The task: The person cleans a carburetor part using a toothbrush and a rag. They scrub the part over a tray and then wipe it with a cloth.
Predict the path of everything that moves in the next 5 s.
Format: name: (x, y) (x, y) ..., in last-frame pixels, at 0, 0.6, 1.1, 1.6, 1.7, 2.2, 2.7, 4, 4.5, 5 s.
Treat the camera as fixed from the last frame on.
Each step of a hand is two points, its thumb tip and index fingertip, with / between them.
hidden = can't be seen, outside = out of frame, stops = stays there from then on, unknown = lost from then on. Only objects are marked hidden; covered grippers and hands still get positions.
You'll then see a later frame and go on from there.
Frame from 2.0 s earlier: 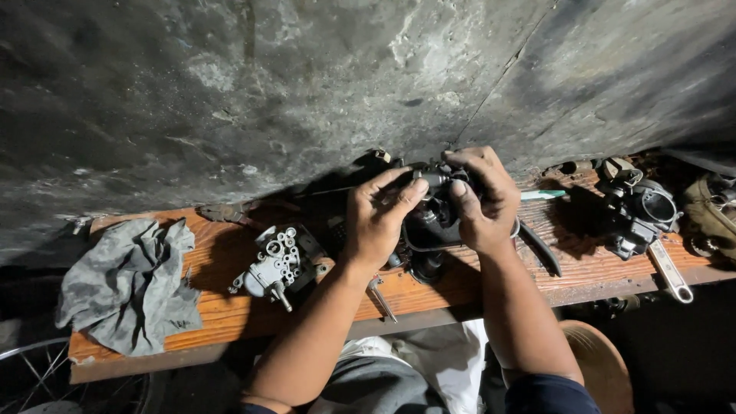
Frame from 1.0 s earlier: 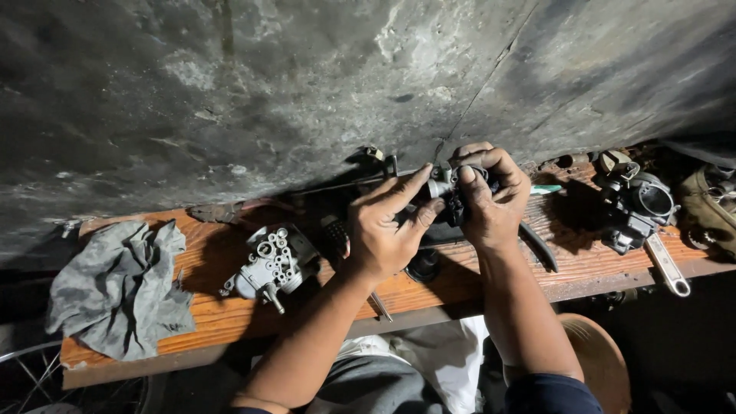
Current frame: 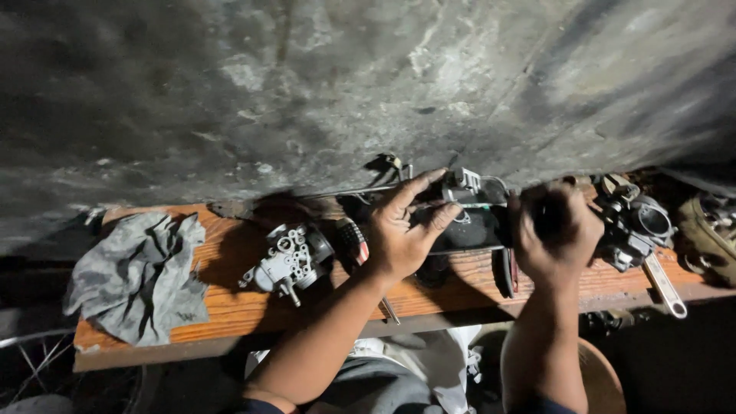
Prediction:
small silver carburetor part: (461, 184) (440, 227) (404, 260) (394, 269) (395, 268) (409, 267) (392, 276) (376, 277) (340, 274) (334, 279)
black rag: (550, 216) (469, 273) (472, 287) (444, 288) stops
left hand: (459, 207)/(443, 173) (436, 247)/(424, 212) (402, 283)/(391, 245) (386, 283)/(386, 256) (385, 280)/(387, 253) (399, 278)/(395, 252) (377, 293)/(375, 251) (367, 302)/(361, 249) (333, 304)/(319, 265) (317, 300)/(307, 268)
right hand: (520, 192)/(535, 202) (466, 284)/(483, 283) (484, 276)/(493, 269) (419, 271)/(410, 257) (409, 277)/(416, 256) (407, 278)/(432, 270) (391, 294)/(416, 278) (383, 295)/(402, 267) (369, 309)/(378, 256) (348, 312)/(359, 267)

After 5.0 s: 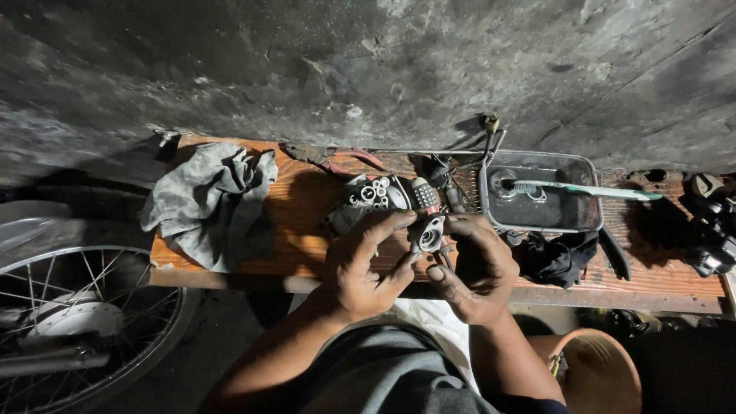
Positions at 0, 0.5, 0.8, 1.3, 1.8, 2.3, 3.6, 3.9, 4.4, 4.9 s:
small silver carburetor part: (429, 235) (432, 233) (432, 232) (443, 231) (426, 224) (398, 214) (382, 215) stops
left hand: (412, 252)/(411, 219) (417, 247)/(419, 220) (415, 241)/(424, 219) (415, 237)/(441, 225) (408, 243)/(422, 223) (381, 259)/(374, 206) (379, 238)/(376, 207) (375, 227)/(377, 210) stops
right hand: (436, 270)/(451, 227) (436, 263)/(453, 226) (434, 259)/(454, 218) (433, 246)/(457, 208) (421, 238)/(439, 203) (399, 228)/(408, 192) (390, 230)/(396, 195) (402, 226)/(398, 198) (398, 215)/(394, 195) (400, 218)/(397, 206)

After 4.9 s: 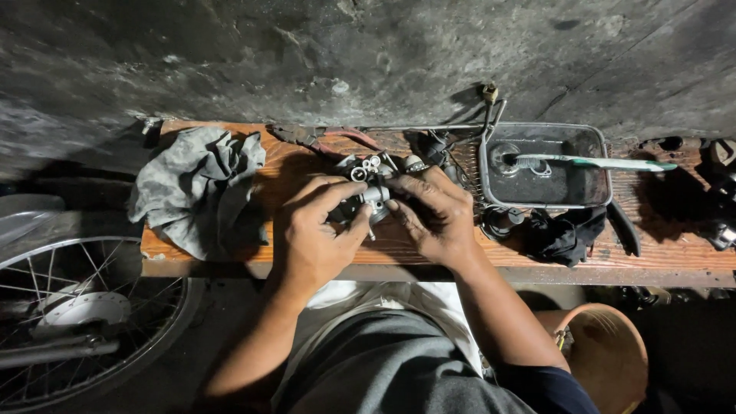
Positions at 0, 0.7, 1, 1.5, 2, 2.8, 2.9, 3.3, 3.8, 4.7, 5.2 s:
left hand: (365, 204)/(366, 188) (369, 206)/(369, 188) (365, 206)/(366, 190) (366, 205)/(363, 178) (364, 203)/(367, 184) (375, 208)/(369, 188) (379, 209)/(370, 187) (376, 208)/(367, 184) (368, 200)/(370, 187) (371, 206)/(373, 192) (372, 198)/(369, 181)
right hand: (393, 199)/(389, 187) (391, 201)/(385, 183) (393, 200)/(390, 183) (394, 201)/(393, 182) (394, 201)/(396, 177) (385, 214)/(387, 168) (385, 214)/(387, 168) (385, 213)/(387, 176) (388, 212)/(395, 198) (392, 209)/(398, 200) (389, 204)/(399, 193)

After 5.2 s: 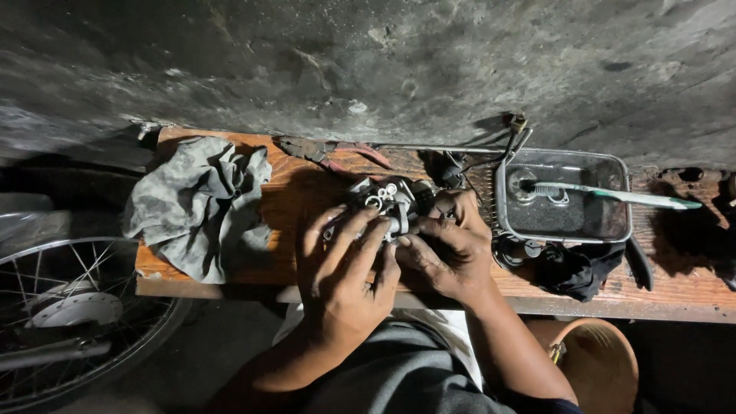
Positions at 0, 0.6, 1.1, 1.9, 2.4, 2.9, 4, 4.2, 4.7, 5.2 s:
silver carburetor body: (378, 207) (378, 207) (378, 207) (378, 219) stops
left hand: (389, 241)/(387, 222) (388, 245)/(394, 226) (380, 239)/(391, 228) (386, 246)/(390, 232) (383, 247)/(383, 224) (384, 249)/(386, 228) (362, 246)/(382, 227) stops
right hand: (404, 240)/(414, 227) (407, 235)/(414, 233) (404, 238)/(409, 237) (433, 238)/(441, 234) (500, 266)/(510, 258) (489, 259)/(496, 252) (384, 252)/(390, 247) (384, 248)/(394, 241) (390, 244)/(396, 250) (394, 237)/(401, 245)

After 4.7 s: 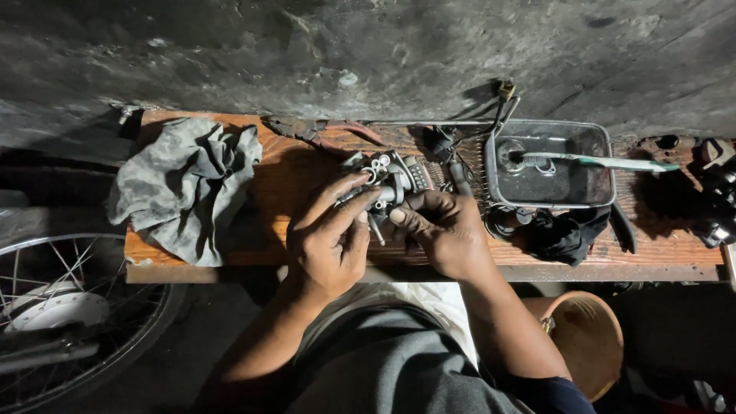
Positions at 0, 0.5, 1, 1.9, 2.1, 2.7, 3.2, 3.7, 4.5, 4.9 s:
small silver carburetor part: (390, 192) (390, 191) (390, 190) (394, 180) (394, 176) (394, 180) (390, 182) (392, 183) (387, 186) (386, 194)
silver carburetor body: (375, 190) (374, 189) (376, 189) (379, 177) (379, 172) (381, 176) (377, 180) (378, 181) (374, 184) (370, 206)
left hand: (361, 207)/(383, 194) (363, 208)/(386, 193) (364, 209)/(383, 196) (366, 200)/(386, 188) (365, 196)/(383, 187) (365, 197)/(383, 188) (362, 201)/(381, 190) (363, 202)/(383, 192) (362, 207)/(376, 189) (373, 186)/(378, 178)
right hand: (389, 212)/(395, 218) (392, 207)/(399, 215) (396, 199)/(410, 201) (401, 210)/(403, 202) (397, 213)/(395, 205) (457, 194)/(460, 177) (483, 188)/(477, 179) (479, 207)/(476, 196) (458, 209)/(464, 187) (420, 185)/(423, 166)

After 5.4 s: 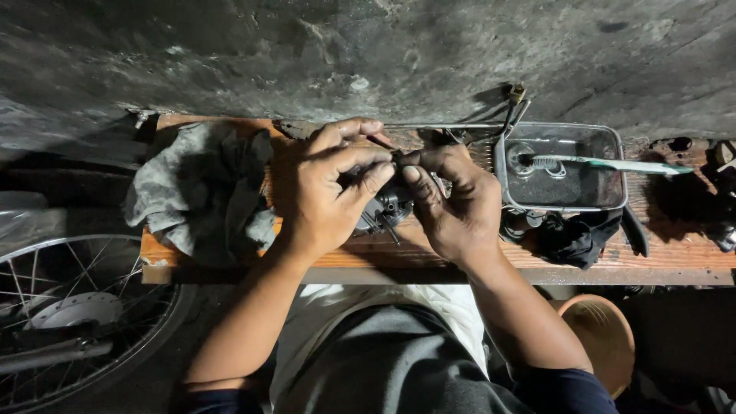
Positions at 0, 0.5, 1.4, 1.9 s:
small silver carburetor part: (391, 202) (391, 202) (414, 191) (419, 194)
left hand: (390, 166)/(389, 160) (393, 184)/(393, 179) (394, 171)/(392, 174) (407, 181)/(399, 164)
right hand: (408, 169)/(403, 166) (445, 176)/(441, 159) (439, 193)/(448, 175) (448, 202)/(456, 181)

